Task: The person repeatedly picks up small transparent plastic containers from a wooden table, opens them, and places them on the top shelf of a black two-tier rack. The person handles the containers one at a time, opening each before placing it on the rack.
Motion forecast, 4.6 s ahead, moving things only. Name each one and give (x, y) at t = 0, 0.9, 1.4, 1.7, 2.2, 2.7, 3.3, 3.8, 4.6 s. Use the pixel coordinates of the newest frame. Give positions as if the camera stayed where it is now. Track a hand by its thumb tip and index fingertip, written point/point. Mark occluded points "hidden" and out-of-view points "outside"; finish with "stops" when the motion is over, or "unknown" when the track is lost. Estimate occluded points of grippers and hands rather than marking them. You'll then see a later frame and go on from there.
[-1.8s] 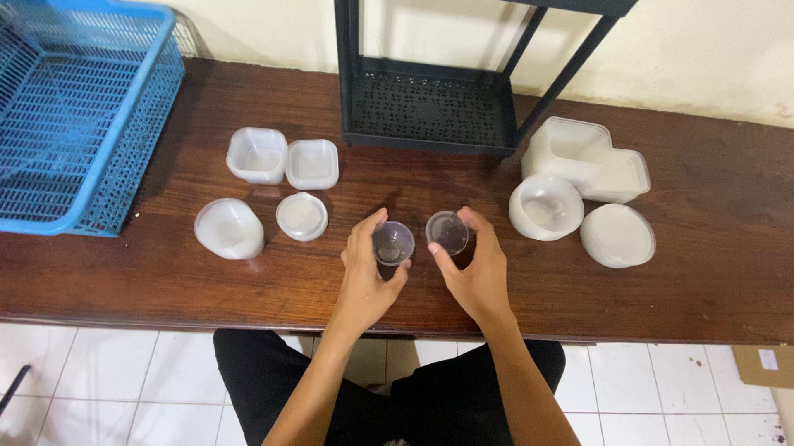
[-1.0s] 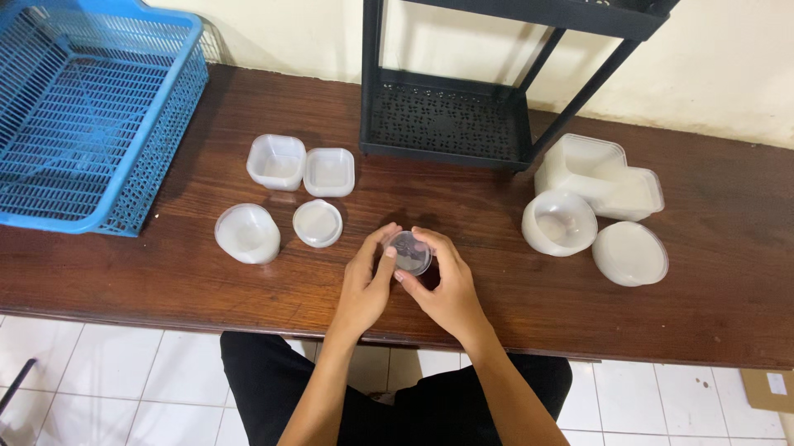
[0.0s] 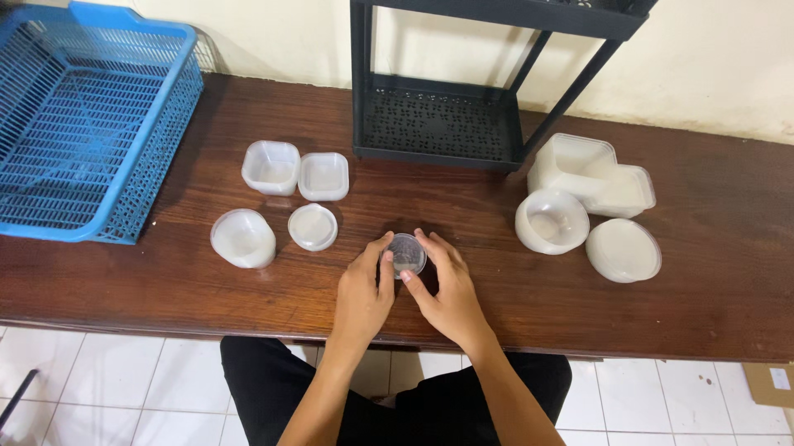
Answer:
left hand: (389, 253)/(390, 234) (403, 287)/(393, 239) (401, 285)/(399, 245) (400, 283)/(399, 243) (405, 283)/(407, 263) (401, 274)/(403, 260) (410, 270)/(405, 254) (399, 266)/(390, 219) (392, 242)/(387, 220)
right hand: (404, 273)/(417, 235) (405, 281)/(419, 242) (403, 286)/(420, 248) (403, 284)/(421, 247) (404, 279)/(422, 248) (416, 274)/(420, 266) (424, 277)/(419, 269) (427, 283)/(421, 264) (428, 285)/(418, 266)

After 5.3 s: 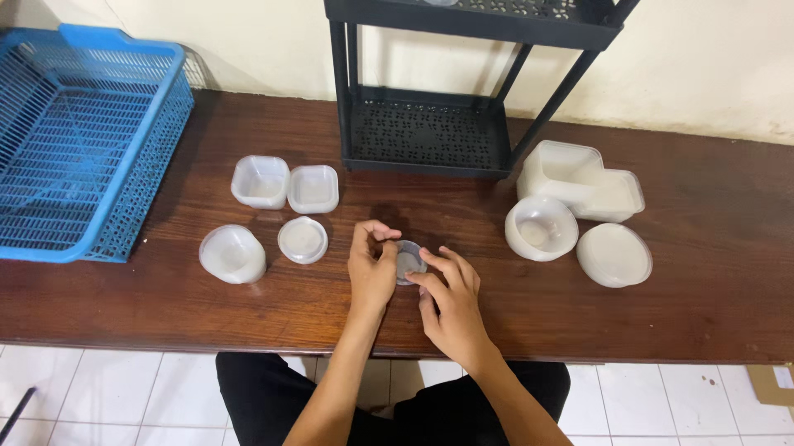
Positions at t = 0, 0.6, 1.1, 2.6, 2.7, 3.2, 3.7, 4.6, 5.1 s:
small clear round plastic cup: (408, 264) (410, 272) (406, 276) (403, 279) (401, 279) (401, 272) (403, 273) (408, 269) (405, 279)
small clear round plastic lid: (408, 261) (410, 270) (406, 275) (403, 278) (401, 277) (401, 270) (403, 271) (408, 266) (405, 281)
left hand: (390, 242)/(386, 229) (404, 247)/(397, 232) (382, 246)/(391, 241) (382, 273)/(386, 260) (383, 279)/(384, 265) (380, 278)/(378, 263) (388, 290)/(379, 271) (387, 271)/(391, 249) (401, 277)/(396, 258)
right hand: (424, 293)/(410, 279) (427, 300)/(418, 255) (431, 276)/(417, 259) (429, 275)/(423, 265) (422, 281)/(419, 268) (413, 287)/(415, 266) (406, 294)/(415, 272) (408, 289)/(417, 271) (405, 278)/(413, 266)

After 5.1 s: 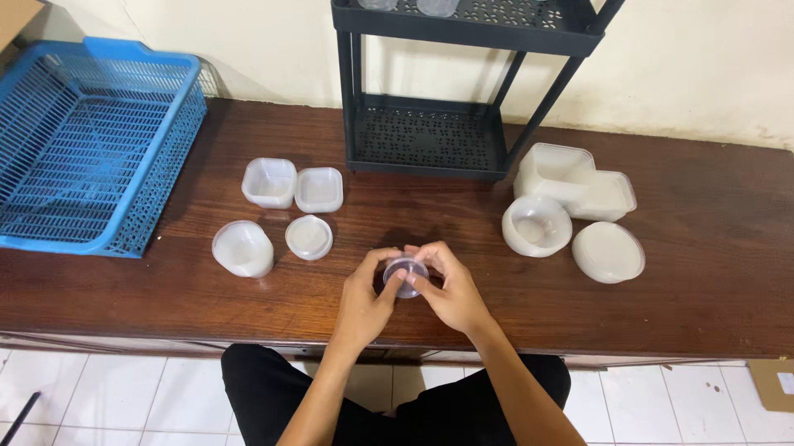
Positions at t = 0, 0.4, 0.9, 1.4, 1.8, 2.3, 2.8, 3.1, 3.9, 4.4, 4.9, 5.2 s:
small clear round plastic cup: (406, 276) (408, 273) (418, 271) (418, 277) (421, 277) (418, 272) (418, 269) (416, 271) (454, 212) (497, 98) (488, 26) (484, 29)
small clear round plastic lid: (406, 278) (409, 287) (415, 285) (418, 276) (422, 274) (418, 269) (419, 268) (417, 268) (456, 208) (502, 79) (493, 9) (487, 15)
left hand: (402, 274)/(397, 256) (408, 292)/(397, 251) (405, 284)/(407, 260) (403, 268)/(394, 249) (419, 300)/(407, 266) (429, 288)/(408, 253) (428, 284)/(408, 249) (427, 284)/(408, 249) (465, 245)/(443, 182) (504, 116)/(486, 58) (495, 40)/outside (494, 40)/(478, 8)
right hand: (406, 275)/(414, 264) (413, 292)/(417, 264) (419, 292)/(428, 258) (422, 293)/(434, 244) (424, 301)/(428, 262) (420, 293)/(433, 252) (425, 292)/(436, 254) (426, 298)/(433, 256) (474, 240)/(489, 203) (528, 114)/(544, 78) (511, 23)/outside (502, 34)/(515, 10)

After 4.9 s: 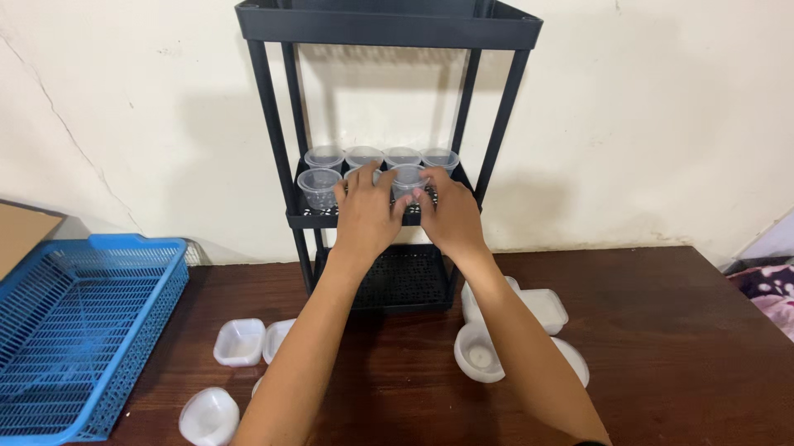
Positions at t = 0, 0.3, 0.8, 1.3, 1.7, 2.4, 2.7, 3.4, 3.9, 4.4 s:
small clear round plastic cup: (207, 416) (207, 416) (207, 416) (207, 416) (207, 416) (207, 416) (200, 400) (197, 397) stops
left hand: (408, 200)/(393, 172) (409, 199)/(395, 178) (410, 205)/(402, 181) (392, 351)/(396, 333) (368, 428)/(366, 404) (244, 403)/(163, 399) (238, 394)/(171, 383) (234, 390)/(172, 378) stops
right hand: (416, 189)/(423, 173) (414, 194)/(421, 177) (417, 196)/(425, 174) (404, 341)/(400, 320) (380, 405)/(383, 387) (268, 397)/(272, 367) (267, 397)/(271, 367) (263, 407)/(266, 365) (265, 405)/(264, 368) (259, 408)/(258, 367)

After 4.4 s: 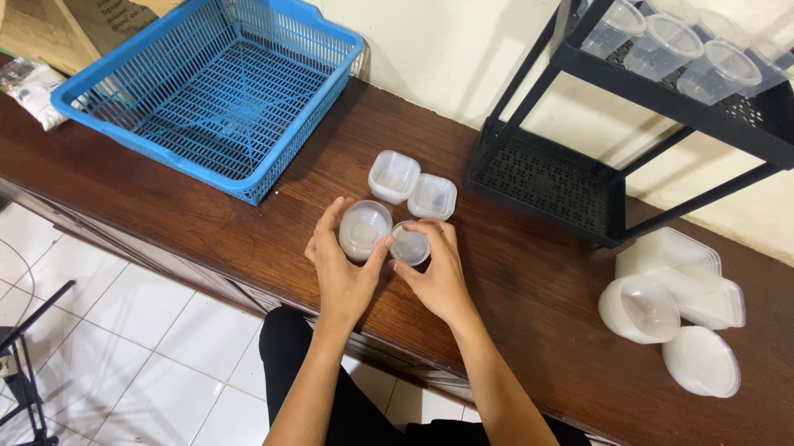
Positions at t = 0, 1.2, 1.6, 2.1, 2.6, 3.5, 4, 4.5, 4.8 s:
small clear round plastic cup: (716, 74) (494, 303) (494, 301) (487, 300) (488, 302) (486, 306) (490, 307) (485, 305) (481, 303)
small clear round plastic lid: (732, 63) (504, 302) (499, 300) (497, 300) (498, 302) (494, 305) (499, 306) (494, 304) (490, 302)
left hand: (392, 241)/(340, 198) (513, 339)/(504, 271) (508, 324)/(501, 273) (497, 306)/(502, 276) (488, 303)/(497, 275) (482, 296)/(484, 277) (491, 299)/(490, 291) (499, 315)/(490, 286) (490, 309)/(492, 279)
right hand: (392, 266)/(406, 228) (513, 301)/(506, 287) (503, 298)/(499, 288) (508, 292)/(495, 285) (513, 287)/(503, 297) (507, 295)/(501, 295) (505, 288)/(498, 292) stops

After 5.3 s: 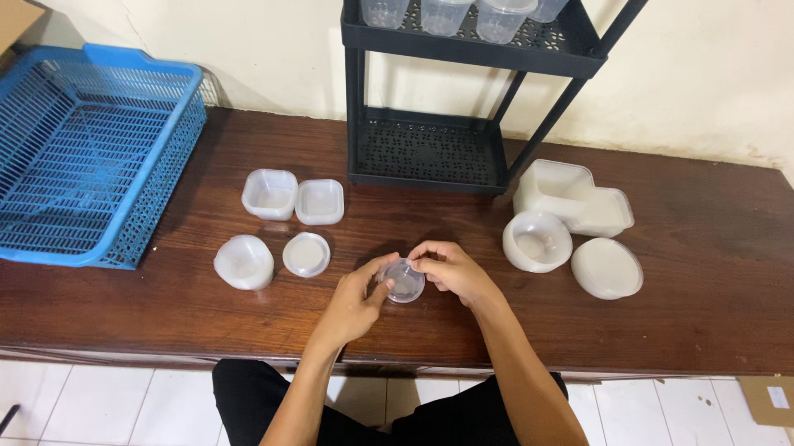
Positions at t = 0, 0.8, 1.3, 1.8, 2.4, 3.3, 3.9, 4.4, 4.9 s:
small clear round plastic cup: (402, 281) (400, 283) (394, 276) (396, 280) (401, 266) (396, 265) (401, 266) (405, 264) (397, 268)
small clear round plastic lid: (402, 280) (400, 282) (394, 274) (396, 278) (402, 262) (397, 264) (403, 267) (408, 263) (397, 265)
left hand: (392, 283)/(396, 255) (381, 268)/(381, 265) (371, 254)/(387, 255) (387, 270)/(393, 252) (388, 269)/(385, 247) (389, 271)/(378, 244) (395, 278)/(387, 255) (399, 280)/(393, 256) (380, 265)/(386, 250)
right hand: (414, 263)/(412, 263) (416, 268)/(406, 268) (407, 256)/(407, 259) (409, 265)/(406, 262) (418, 248)/(405, 246) (409, 253)/(398, 242) (419, 248)/(403, 245) (424, 247)/(404, 244) (416, 250)/(403, 251)

